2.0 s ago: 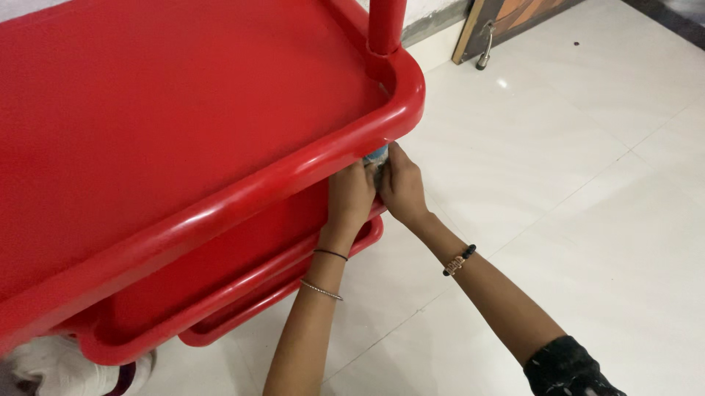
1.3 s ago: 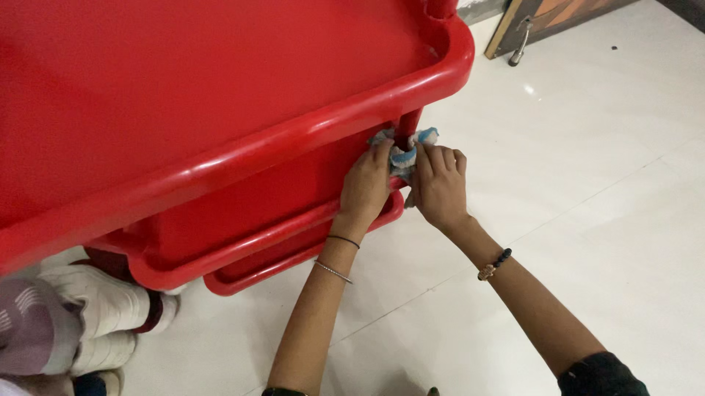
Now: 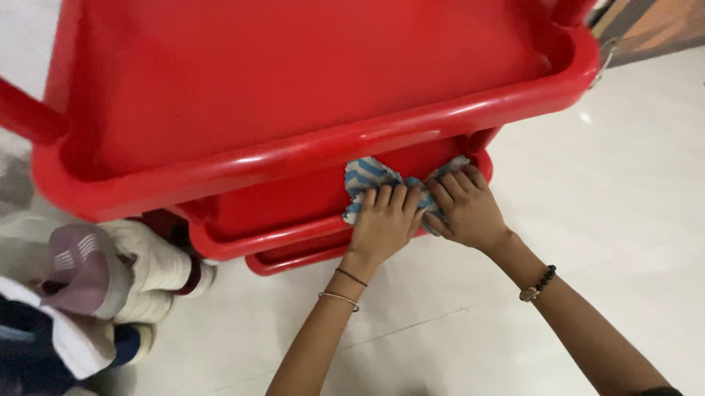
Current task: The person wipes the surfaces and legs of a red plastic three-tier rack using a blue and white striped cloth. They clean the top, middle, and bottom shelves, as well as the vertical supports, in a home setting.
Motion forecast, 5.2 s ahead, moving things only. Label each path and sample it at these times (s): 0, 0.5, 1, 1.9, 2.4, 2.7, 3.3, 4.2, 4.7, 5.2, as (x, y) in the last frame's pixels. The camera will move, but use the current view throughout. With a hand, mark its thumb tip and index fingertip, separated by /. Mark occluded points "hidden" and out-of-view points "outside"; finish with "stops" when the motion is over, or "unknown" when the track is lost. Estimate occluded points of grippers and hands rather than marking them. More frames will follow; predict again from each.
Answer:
blue and white striped cloth: (402, 189) (239, 223) (272, 210) (368, 172) (398, 169) (395, 166) (283, 189) (325, 171) (414, 173) (414, 162)
left hand: (421, 210)/(413, 186) (255, 241)/(238, 218) (282, 206)/(269, 180) (379, 169)/(375, 141) (413, 151)/(403, 137) (391, 148)/(377, 142) (259, 152)/(244, 146) (321, 197)/(324, 198) (427, 219)/(417, 179) (414, 208)/(420, 173)
right hand: (423, 215)/(427, 182) (271, 252)/(253, 222) (285, 185)/(282, 157) (408, 134)/(406, 122) (413, 122)/(416, 110) (390, 129)/(390, 116) (275, 168)/(288, 158) (353, 184)/(338, 171) (428, 195)/(429, 182) (428, 181)/(430, 165)

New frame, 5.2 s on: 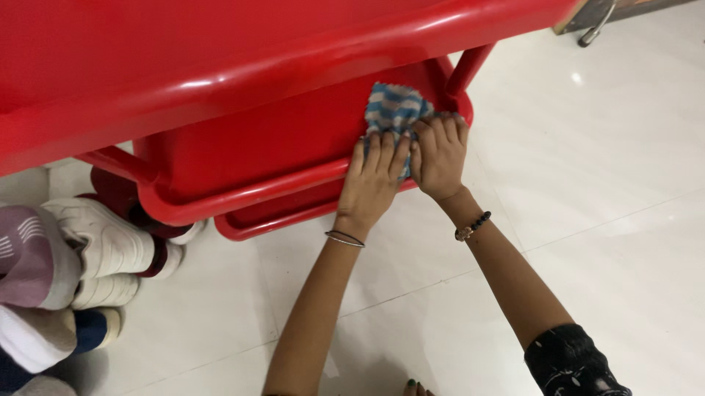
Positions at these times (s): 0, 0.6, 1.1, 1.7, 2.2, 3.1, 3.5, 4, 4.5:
blue and white striped cloth: (397, 121) (311, 156) (249, 171) (395, 113) (394, 116) (204, 183) (277, 170) (445, 137) (457, 154)
left hand: (398, 171)/(402, 133) (297, 199)/(294, 170) (274, 208)/(234, 178) (413, 160)/(400, 126) (405, 144)/(398, 134) (217, 220)/(200, 197) (312, 200)/(274, 184) (435, 179)/(459, 154) (429, 173)/(427, 155)
right hand: (410, 141)/(413, 124) (323, 181)/(324, 156) (265, 198)/(251, 172) (414, 140)/(423, 112) (412, 139)/(419, 116) (233, 212)/(202, 189) (303, 193)/(281, 173) (451, 156)/(482, 133) (432, 155)/(434, 156)

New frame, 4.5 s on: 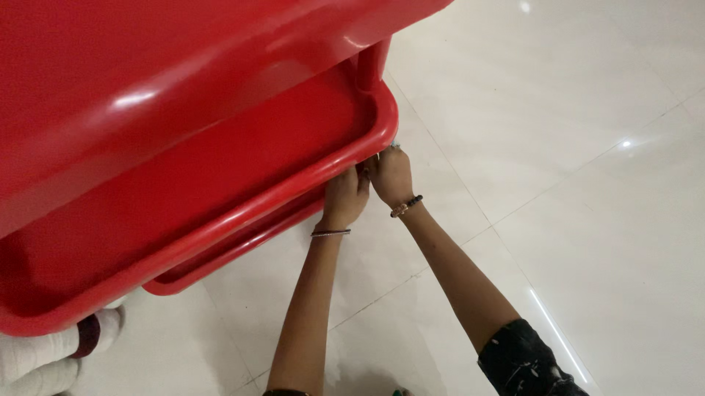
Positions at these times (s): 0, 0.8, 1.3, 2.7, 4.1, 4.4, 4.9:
blue and white striped cloth: (393, 147) (322, 189) (282, 213) (216, 256) (138, 287) (79, 260) (169, 271)
left hand: (369, 174)/(362, 155) (363, 177)/(364, 153) (277, 230)/(269, 220) (231, 267)/(214, 255) (163, 299)/(133, 286) (121, 274)/(104, 257) (194, 276)/(180, 264)
right hand: (368, 153)/(372, 153) (369, 169)/(373, 163) (302, 210)/(308, 192) (236, 269)/(215, 250) (190, 255)/(186, 252) (175, 251)/(182, 248) (201, 258)/(198, 247)

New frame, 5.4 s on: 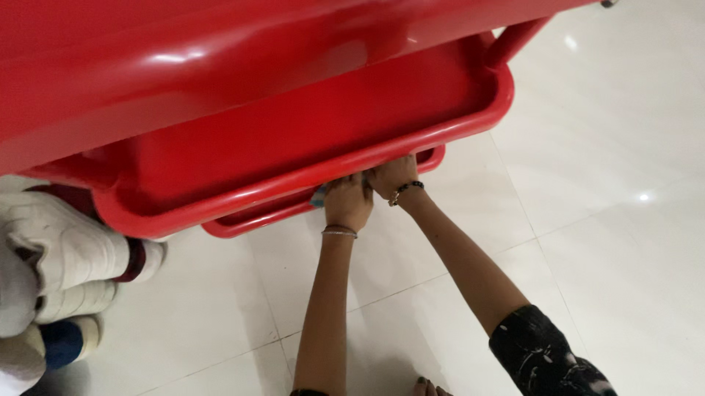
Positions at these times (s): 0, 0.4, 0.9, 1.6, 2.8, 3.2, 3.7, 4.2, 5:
blue and white striped cloth: (322, 196) (308, 195) (291, 194) (391, 161) (452, 163) (441, 165) (429, 166) (388, 175) (221, 225)
left hand: (368, 185)/(359, 165) (383, 171)/(379, 166) (292, 196)/(276, 179) (374, 186)/(378, 165) (424, 168)/(423, 148) (433, 157)/(432, 143) (434, 175)/(424, 152) (369, 196)/(372, 178) (217, 257)/(205, 244)
right hand: (368, 164)/(374, 164) (396, 161)/(399, 160) (299, 188)/(299, 178) (381, 163)/(383, 157) (468, 172)/(472, 162) (450, 141)/(455, 128) (438, 170)/(441, 161) (402, 186)/(409, 189) (266, 224)/(275, 220)

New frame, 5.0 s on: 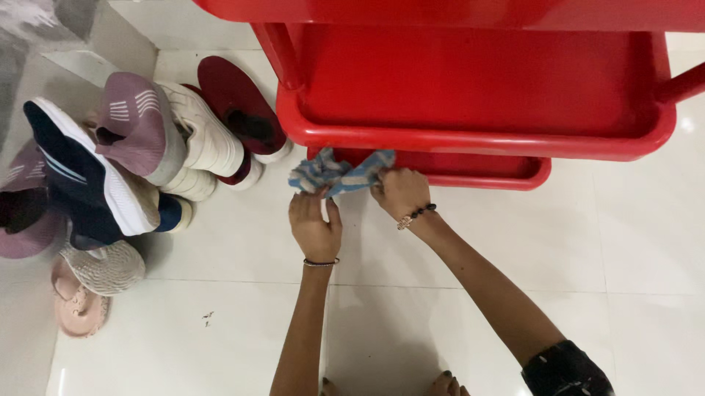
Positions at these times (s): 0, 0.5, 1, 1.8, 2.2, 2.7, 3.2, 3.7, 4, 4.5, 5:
blue and white striped cloth: (339, 174) (313, 165) (361, 167) (346, 167) (340, 166) (479, 167) (519, 176) (512, 178) (522, 178) (635, 143) (588, 159)
left hand: (331, 201)/(326, 186) (342, 187)/(332, 164) (421, 178)/(417, 154) (435, 155)/(429, 150) (354, 167)/(349, 170) (458, 164)/(454, 158) (525, 147)/(517, 140) (513, 170)/(515, 155) (505, 175)/(520, 160) (557, 160)/(558, 159) (524, 166)/(525, 160)
right hand: (377, 185)/(384, 184) (342, 177)/(341, 165) (422, 167)/(424, 157) (472, 161)/(474, 161) (488, 164)/(492, 155) (543, 178)/(563, 158) (537, 183)/(554, 163) (536, 184)/(552, 168) (544, 189)/(555, 164) (623, 153)/(639, 127) (564, 159)/(560, 159)

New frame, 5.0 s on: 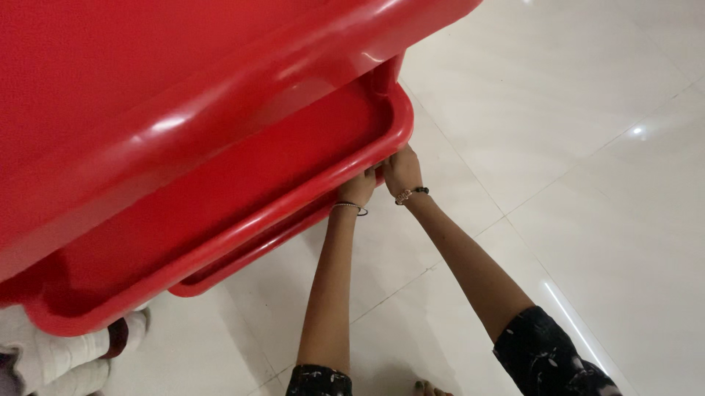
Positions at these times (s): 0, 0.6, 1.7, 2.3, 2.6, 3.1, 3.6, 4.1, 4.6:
blue and white striped cloth: (396, 143) (382, 167) (289, 223) (213, 267) (206, 272) (215, 280) (77, 293) (177, 269) (187, 282)
left hand: (372, 163)/(371, 156) (361, 172)/(363, 165) (311, 229)/(292, 210) (240, 277)/(207, 266) (231, 293)/(196, 281) (209, 288)/(198, 287) (126, 289)/(96, 279) (188, 279)/(174, 272) (198, 289)/(170, 283)
right hand: (384, 148)/(385, 149) (388, 172)/(397, 165) (319, 212)/(312, 202) (242, 245)/(231, 235) (245, 247)/(229, 248) (237, 270)/(221, 270) (180, 261)/(184, 257) (204, 273)/(199, 258) (205, 278)/(187, 268)

